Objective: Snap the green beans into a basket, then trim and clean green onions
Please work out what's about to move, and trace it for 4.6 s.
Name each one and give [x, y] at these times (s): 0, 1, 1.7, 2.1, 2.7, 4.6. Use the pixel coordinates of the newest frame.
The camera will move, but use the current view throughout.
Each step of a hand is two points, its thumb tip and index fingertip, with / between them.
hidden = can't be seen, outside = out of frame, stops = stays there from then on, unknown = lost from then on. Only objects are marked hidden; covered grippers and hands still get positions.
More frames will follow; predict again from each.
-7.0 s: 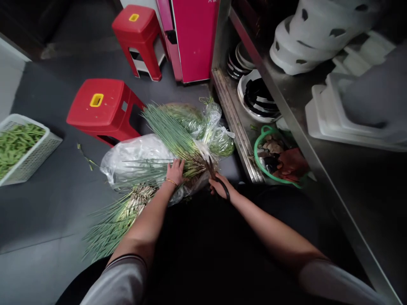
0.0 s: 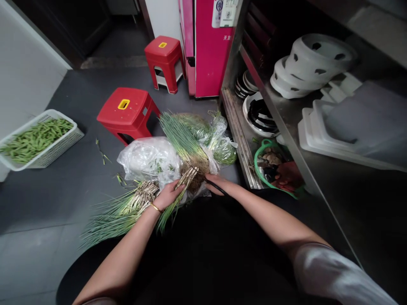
bunch of green onions: [174, 195] [172, 201] [120, 230] [143, 219] [143, 219] hidden
bunch of green onions: hidden hidden hidden hidden [171, 159] [179, 186]
left hand: [186, 186]/[187, 186] [188, 198]/[187, 193] [129, 212]/[128, 204] [176, 164]/[177, 161] [183, 164]/[188, 162] [199, 175]/[195, 177]

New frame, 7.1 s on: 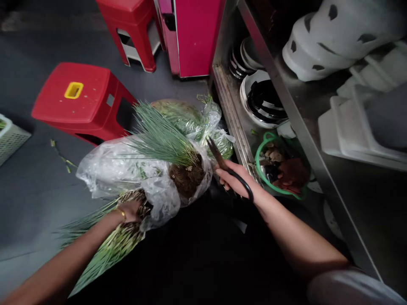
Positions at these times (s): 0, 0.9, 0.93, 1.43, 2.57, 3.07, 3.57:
black-handled scissors: [223, 165] [208, 193] [206, 194] [199, 201] [205, 194] [206, 190] [201, 196]
bunch of green onions: hidden [126, 182] [126, 185] [133, 225] [172, 209] hidden hidden
left hand: [148, 210]/[147, 207] [135, 184]/[137, 177] [133, 188]/[136, 180] [144, 225]/[138, 203] [186, 199]/[182, 194] unknown
right hand: [215, 169]/[215, 169] [203, 197]/[202, 196] [202, 198]/[201, 197] [193, 202]/[194, 197] [202, 198]/[202, 201] [199, 192]/[202, 194] [194, 198]/[196, 196]

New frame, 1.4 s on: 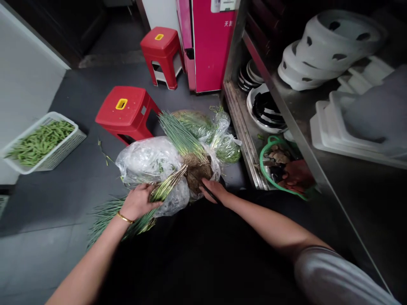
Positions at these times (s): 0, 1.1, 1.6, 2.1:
black-handled scissors: [205, 188] [211, 184] [212, 180] [207, 184]
bunch of green onions: [155, 197] [184, 192] hidden hidden
left hand: [162, 197]/[159, 182] [195, 186]/[192, 182] unknown
right hand: [200, 188]/[201, 185] [208, 187]/[209, 190] [206, 181]/[208, 183] [201, 184]/[203, 184]

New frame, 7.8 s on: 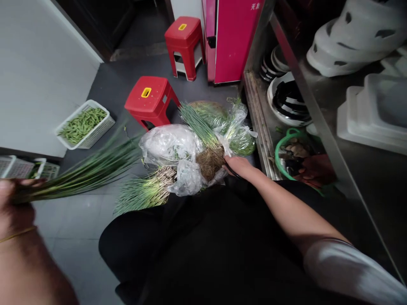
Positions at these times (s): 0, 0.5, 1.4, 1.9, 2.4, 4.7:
black-handled scissors: [227, 165] [224, 161] [221, 160] [217, 165] [216, 163] [225, 159]
bunch of green onions: [161, 186] [148, 190] hidden hidden hidden hidden
bunch of green onions: hidden hidden [180, 143] [155, 163] [173, 165] hidden
right hand: [224, 166]/[227, 162] [223, 162]/[225, 160] [226, 163]/[225, 162] [216, 170]/[216, 168] [211, 165]/[213, 164] [225, 160]/[227, 158]

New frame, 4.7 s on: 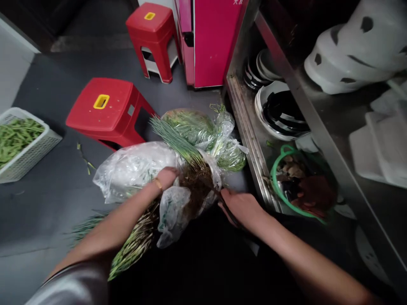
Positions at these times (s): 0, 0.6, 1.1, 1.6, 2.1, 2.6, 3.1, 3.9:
black-handled scissors: [223, 201] [213, 205] [218, 210] [209, 225] [211, 210] [214, 211] [222, 201] [212, 210]
bunch of green onions: hidden [172, 153] [150, 178] [134, 212] [150, 226] [170, 227] [161, 221] [115, 255]
left hand: [173, 180]/[172, 177] [187, 170]/[186, 172] [163, 191]/[164, 188] [155, 207]/[150, 206] [168, 218]/[161, 220] [199, 220]/[192, 218] [186, 218]/[185, 207] [144, 214]/[144, 213]
right hand: [223, 204]/[224, 198] [222, 213]/[219, 209] [219, 208]/[220, 203] [206, 231]/[207, 234] [207, 214]/[207, 212] [207, 216]/[208, 208] [215, 202]/[218, 203] [205, 212]/[210, 208]

